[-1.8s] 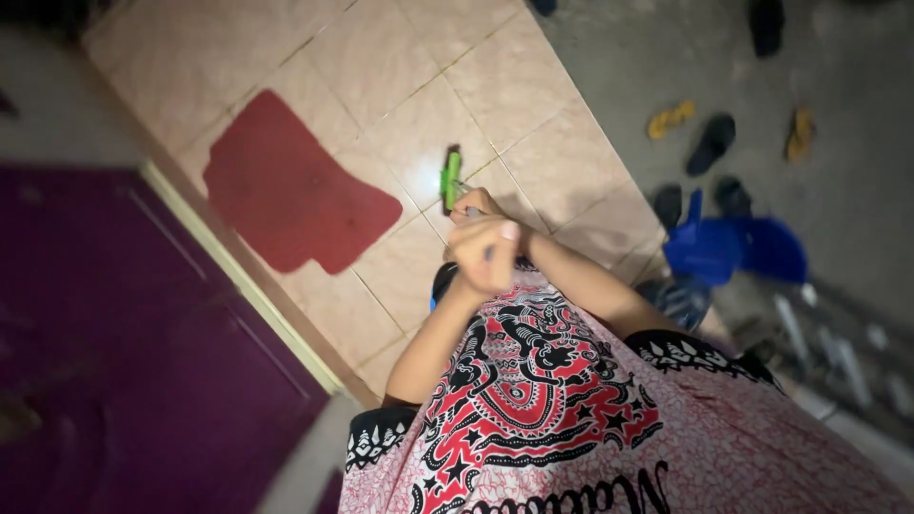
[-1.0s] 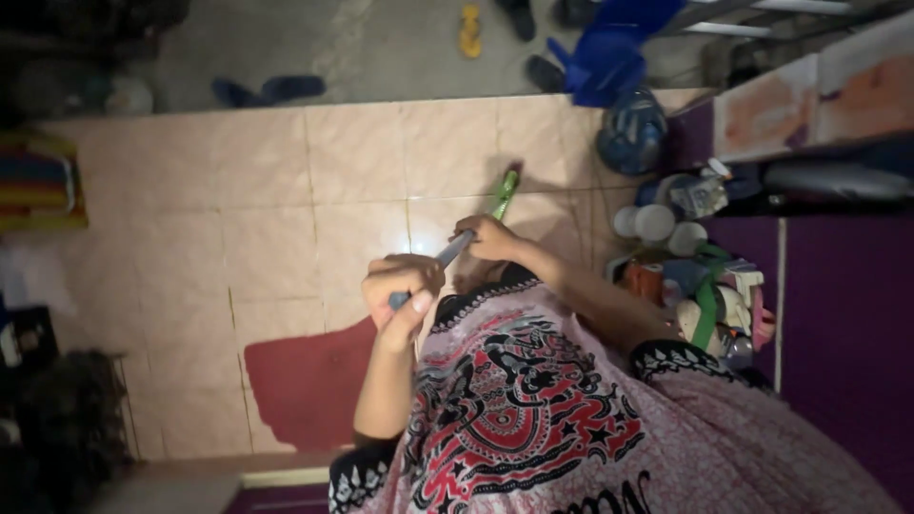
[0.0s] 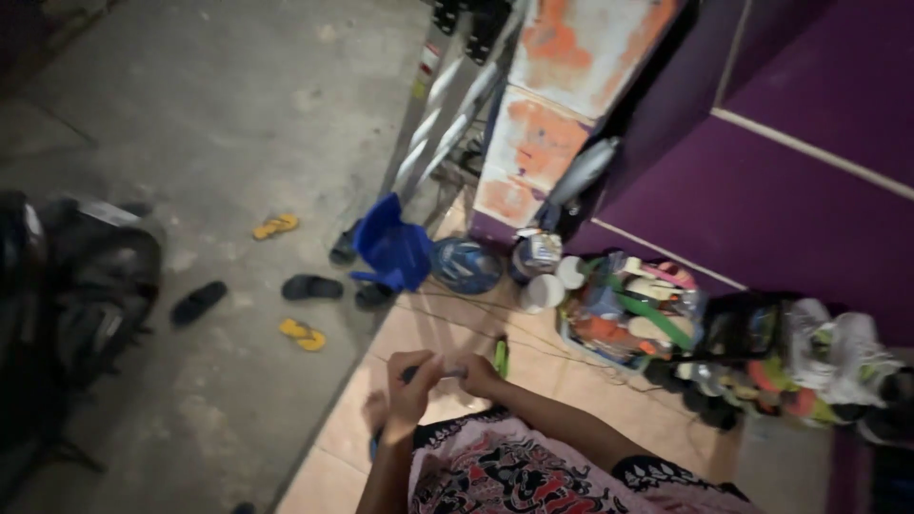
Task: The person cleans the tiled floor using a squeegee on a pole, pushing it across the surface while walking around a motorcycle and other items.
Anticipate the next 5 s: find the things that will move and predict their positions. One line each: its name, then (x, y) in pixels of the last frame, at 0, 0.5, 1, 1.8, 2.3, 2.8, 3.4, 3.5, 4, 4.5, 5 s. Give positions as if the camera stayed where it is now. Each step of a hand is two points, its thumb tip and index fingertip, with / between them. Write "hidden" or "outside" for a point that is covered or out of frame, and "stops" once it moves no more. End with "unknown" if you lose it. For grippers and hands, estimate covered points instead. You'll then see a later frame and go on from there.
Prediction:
green-headed broom-like squeegee with grey pole: (460, 373) (332, 332) (394, 363) (466, 420) (381, 382) (307, 342) (342, 363) (320, 355) (364, 391) (413, 418) (360, 381)
left hand: (437, 356)/(432, 379) (293, 353)/(287, 358) (325, 381)/(335, 383) (410, 488)/(398, 488) (306, 431)/(290, 433) (215, 400)/(191, 400) (268, 384)/(259, 390) (249, 382)/(238, 392) (245, 435)/(234, 418) (317, 458)/(311, 457) (302, 427)/(281, 420)
right hand: (460, 379)/(456, 372) (327, 357)/(327, 357) (397, 376)/(405, 354) (458, 424)/(467, 421) (391, 388)/(397, 386) (330, 362)/(337, 363) (338, 371)/(348, 364) (319, 365)/(327, 354) (387, 384)/(401, 375) (396, 408)/(405, 417) (357, 373)/(358, 388)

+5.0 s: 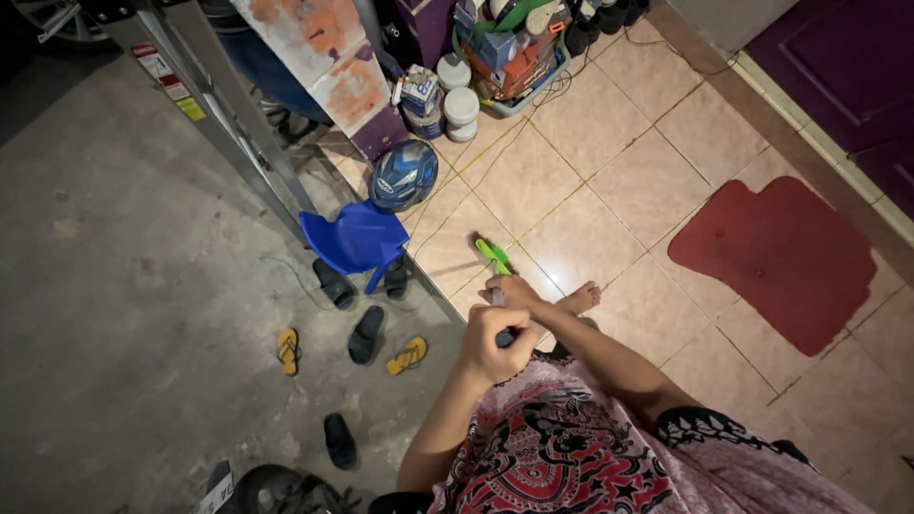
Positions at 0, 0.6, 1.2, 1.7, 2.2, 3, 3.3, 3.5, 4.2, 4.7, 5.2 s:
green-headed broom-like squeegee with grey pole: (497, 283) (574, 267) (606, 270) (545, 339) (501, 376) (507, 354) (494, 378) (477, 409) (522, 346) (474, 426) (497, 420)
left hand: (530, 324)/(516, 342) (579, 313)/(574, 324) (622, 317)/(620, 328) (564, 387)/(560, 384) (554, 452)/(554, 460) (537, 452)/(533, 469) (502, 480)/(506, 480) (506, 505)/(507, 505) (547, 430)/(546, 438) outside (517, 506)/outside
right hand: (481, 295)/(494, 300) (554, 266)/(561, 267) (583, 274)/(577, 272) (527, 353)/(519, 337) (497, 377)/(490, 372) (513, 349)/(502, 350) (500, 372)/(498, 371) (488, 393)/(483, 390) (525, 356)/(526, 338) (478, 426)/(479, 415) (492, 404)/(498, 399)

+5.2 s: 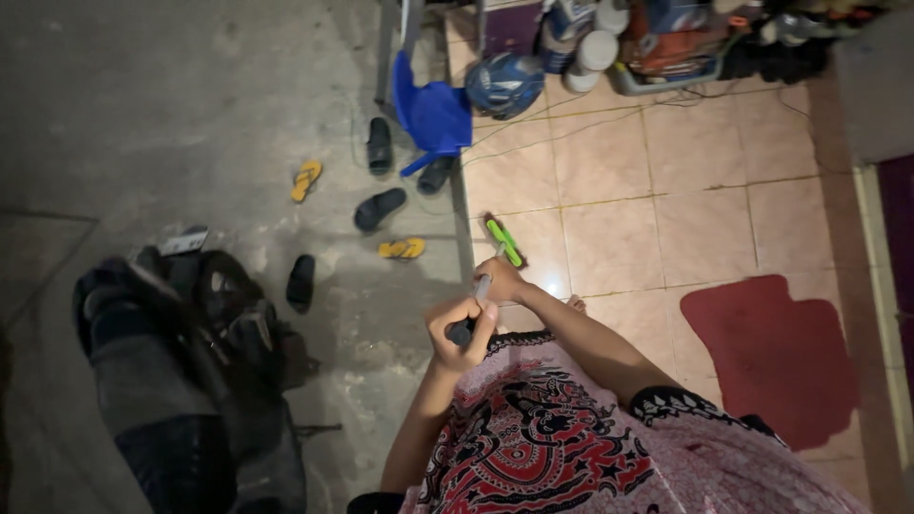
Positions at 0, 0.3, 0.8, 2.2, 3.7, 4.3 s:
green-headed broom-like squeegee with grey pole: (488, 276) (557, 257) (521, 277) (504, 267) (587, 242) (694, 251)
left hand: (489, 307)/(480, 326) (544, 313)/(532, 329) (545, 323)/(540, 334) (539, 287)/(533, 301) (652, 267)/(635, 288) (776, 308)/(741, 310)
right hand: (477, 285)/(484, 285) (532, 266)/(538, 270) (504, 298)/(513, 293) (476, 291)/(475, 279) (571, 259)/(568, 263) (640, 258)/(640, 259)

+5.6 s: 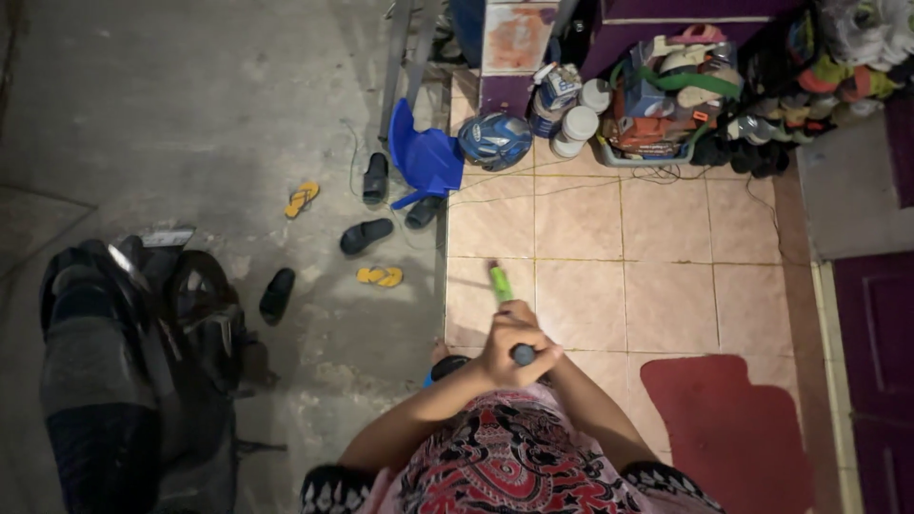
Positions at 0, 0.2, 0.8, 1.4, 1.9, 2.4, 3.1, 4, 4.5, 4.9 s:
green-headed broom-like squeegee with grey pole: (507, 301) (568, 310) (524, 310) (437, 311) (501, 305) (419, 315) (462, 309) (472, 306) (493, 313) (438, 301)
left hand: (551, 346)/(532, 361) (576, 349)/(556, 360) (540, 356)/(523, 370) (441, 347)/(422, 365) (464, 347)/(456, 343) (425, 362)/(419, 367) (438, 333)/(433, 341) (455, 372)/(445, 377) (473, 341)/(471, 351) (476, 361)/(454, 373)
right hand: (502, 326)/(501, 329) (553, 311)/(553, 315) (512, 318)/(510, 315) (441, 326)/(445, 325) (495, 303)/(500, 306) (424, 322)/(431, 330) (457, 303)/(465, 304) (471, 317)/(474, 318) (490, 321)/(493, 322) (437, 307)/(444, 313)

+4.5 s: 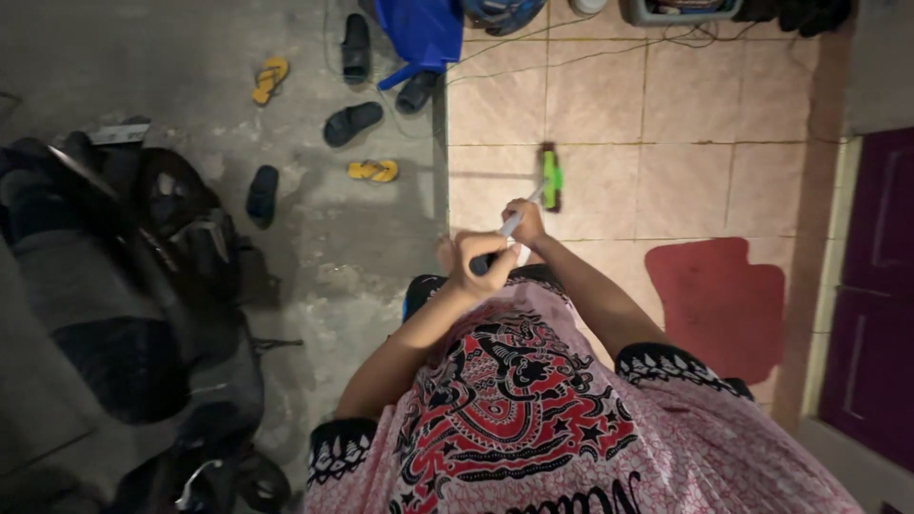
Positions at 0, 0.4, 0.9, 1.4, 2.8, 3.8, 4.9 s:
green-headed broom-like squeegee with grey pole: (520, 213) (460, 203) (516, 195) (601, 113) (563, 75) (540, 60) (626, 30)
left hand: (514, 248)/(510, 258) (528, 271)/(501, 285) (463, 275)/(470, 290) (601, 140)/(571, 153) (588, 56)/(578, 70) (591, 10)/(574, 43) (562, 90)/(538, 104)
right hand: (506, 220)/(510, 220) (450, 208)/(458, 214) (502, 210)/(509, 215) (571, 137)/(578, 145) (530, 118)/(531, 115) (498, 120)/(499, 114) (516, 181)/(557, 123)

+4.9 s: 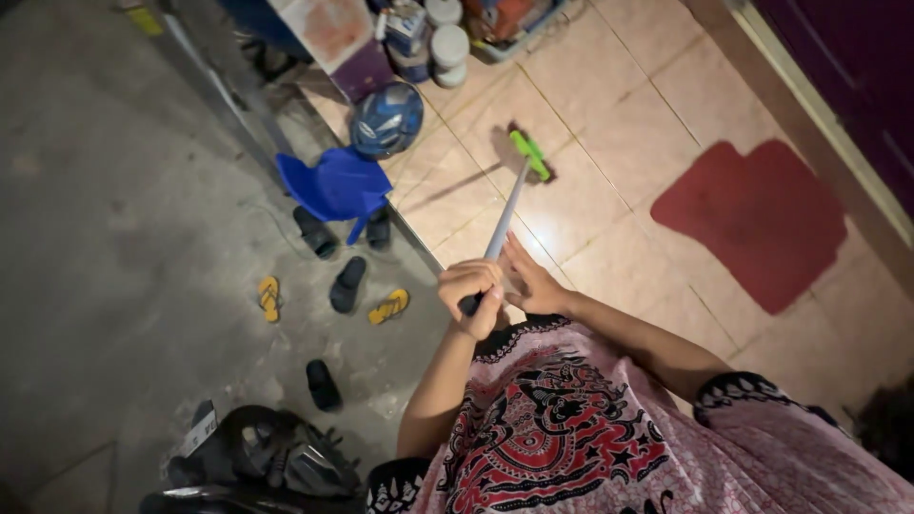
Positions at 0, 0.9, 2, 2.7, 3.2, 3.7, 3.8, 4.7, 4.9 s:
green-headed broom-like squeegee with grey pole: (508, 214) (582, 223) (524, 263) (457, 349) (514, 285) (465, 342) (462, 355) (505, 299) (487, 322)
left hand: (496, 288)/(486, 300) (561, 243)/(556, 253) (528, 324)/(528, 326) (498, 443)/(476, 463) (502, 356)/(496, 360) (447, 404)/(455, 408) (471, 434)/(481, 427) (514, 395)/(509, 401) (492, 403)/(497, 408)
right hand: (507, 297)/(506, 239) (550, 285)/(565, 217) (510, 264)/(499, 258) (473, 346)/(462, 338) (507, 283)/(513, 271) (466, 345)/(455, 327) (459, 357)/(453, 338) (496, 294)/(501, 286) (477, 316)/(488, 309)

